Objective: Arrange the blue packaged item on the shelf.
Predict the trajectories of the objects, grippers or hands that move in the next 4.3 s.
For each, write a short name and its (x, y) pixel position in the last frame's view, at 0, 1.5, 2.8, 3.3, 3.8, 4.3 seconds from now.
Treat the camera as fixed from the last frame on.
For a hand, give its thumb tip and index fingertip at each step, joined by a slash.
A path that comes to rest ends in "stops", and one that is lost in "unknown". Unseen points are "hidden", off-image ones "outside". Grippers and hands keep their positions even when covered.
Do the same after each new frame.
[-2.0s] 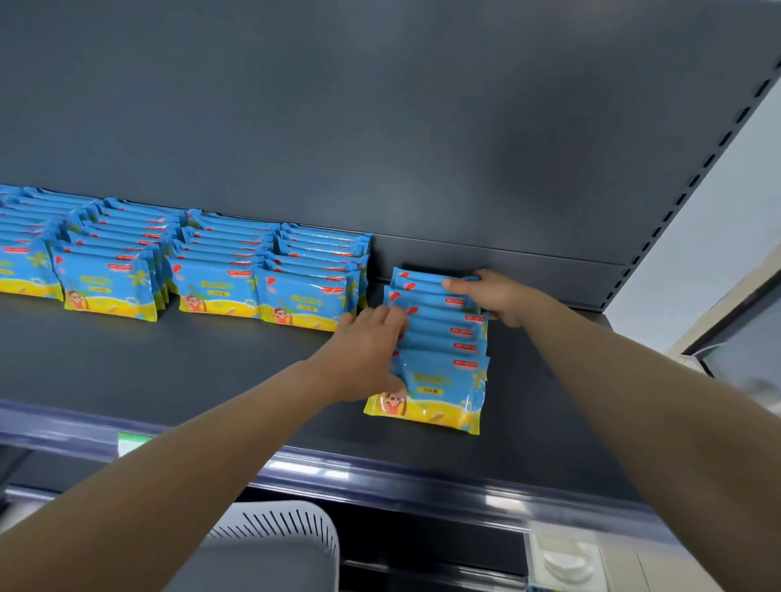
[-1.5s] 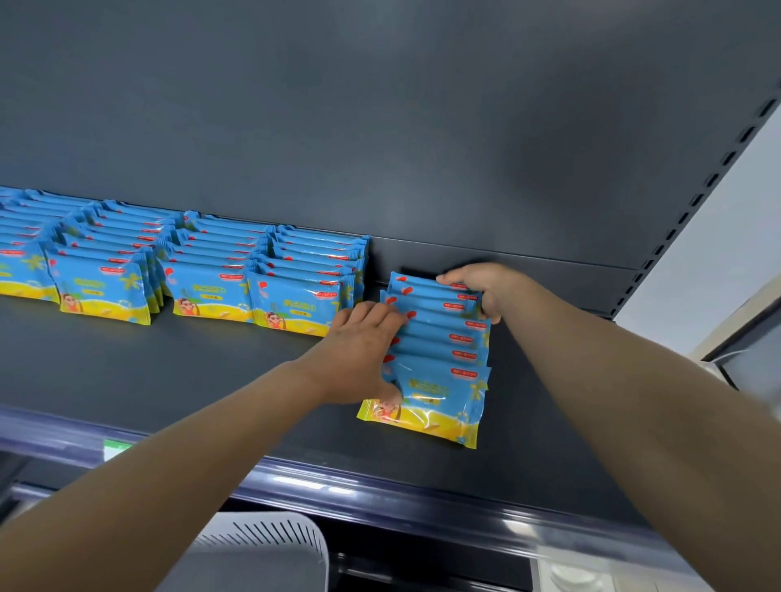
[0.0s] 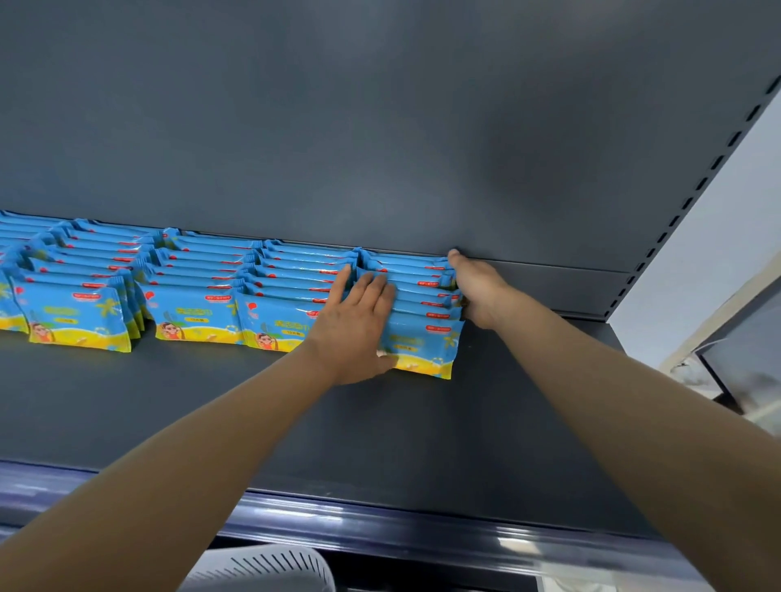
stack of blue wipe packs: (412, 315) (397, 317) (396, 312) (393, 314) (386, 317) (398, 311)
left hand: (400, 349)/(394, 274) (318, 343)/(309, 265) (367, 343)/(374, 276) (327, 350)/(323, 267) (296, 320)/(295, 283) (240, 322)/(231, 277)
right hand: (447, 249)/(433, 270) (404, 362)/(416, 271) (418, 252)/(441, 250) (431, 254)/(432, 265) (378, 277)/(405, 247) (311, 308)/(315, 289)

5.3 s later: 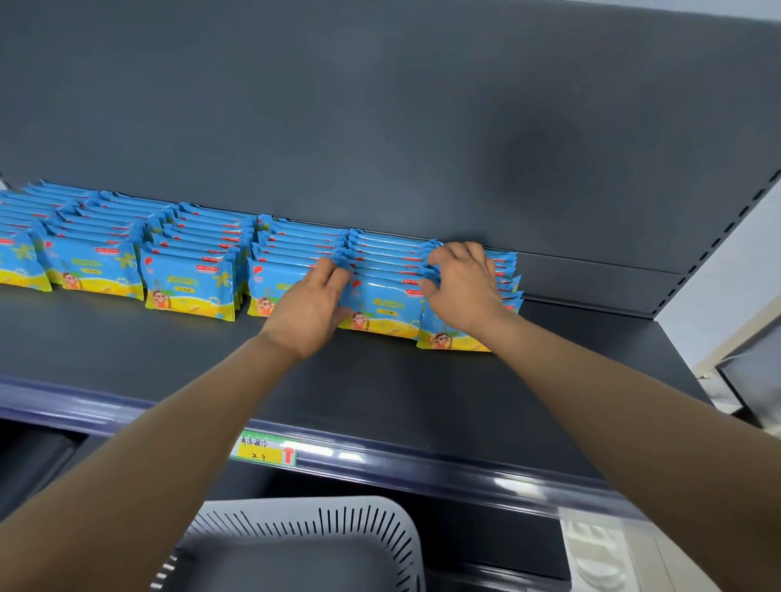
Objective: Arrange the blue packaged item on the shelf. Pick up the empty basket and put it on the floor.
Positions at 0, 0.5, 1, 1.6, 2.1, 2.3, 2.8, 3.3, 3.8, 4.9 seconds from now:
gray slotted plastic basket: (293, 553) (293, 553) (293, 553) (293, 553) (293, 553) (293, 553) (308, 562) (337, 591) outside hidden
left hand: (345, 309)/(345, 274) (382, 320)/(393, 271) (392, 316)/(398, 270) (331, 336)/(327, 267) outside/(57, 511) outside outside outside outside unknown
right hand: (423, 274)/(429, 256) (466, 325)/(483, 287) (466, 318)/(485, 279) (421, 349)/(454, 284) outside/(361, 508) outside/(376, 567) outside outside outside unknown

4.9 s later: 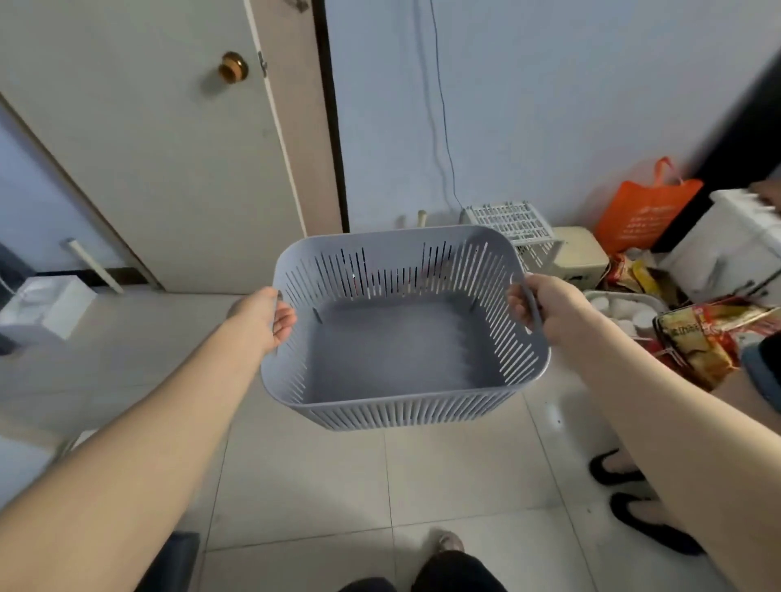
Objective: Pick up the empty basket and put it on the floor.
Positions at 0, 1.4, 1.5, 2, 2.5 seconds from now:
gray slotted plastic basket: (403, 332) (479, 199) (481, 197) (499, 197) (497, 216)
left hand: (278, 294)/(288, 303) (429, 134)/(438, 136) (434, 130)/(442, 133) (458, 135)/(465, 138) (464, 160)/(470, 165)
right hand: (520, 279)/(510, 289) (566, 130)/(558, 135) (567, 127)/(559, 132) (570, 127)/(564, 134) (562, 147)/(556, 157)

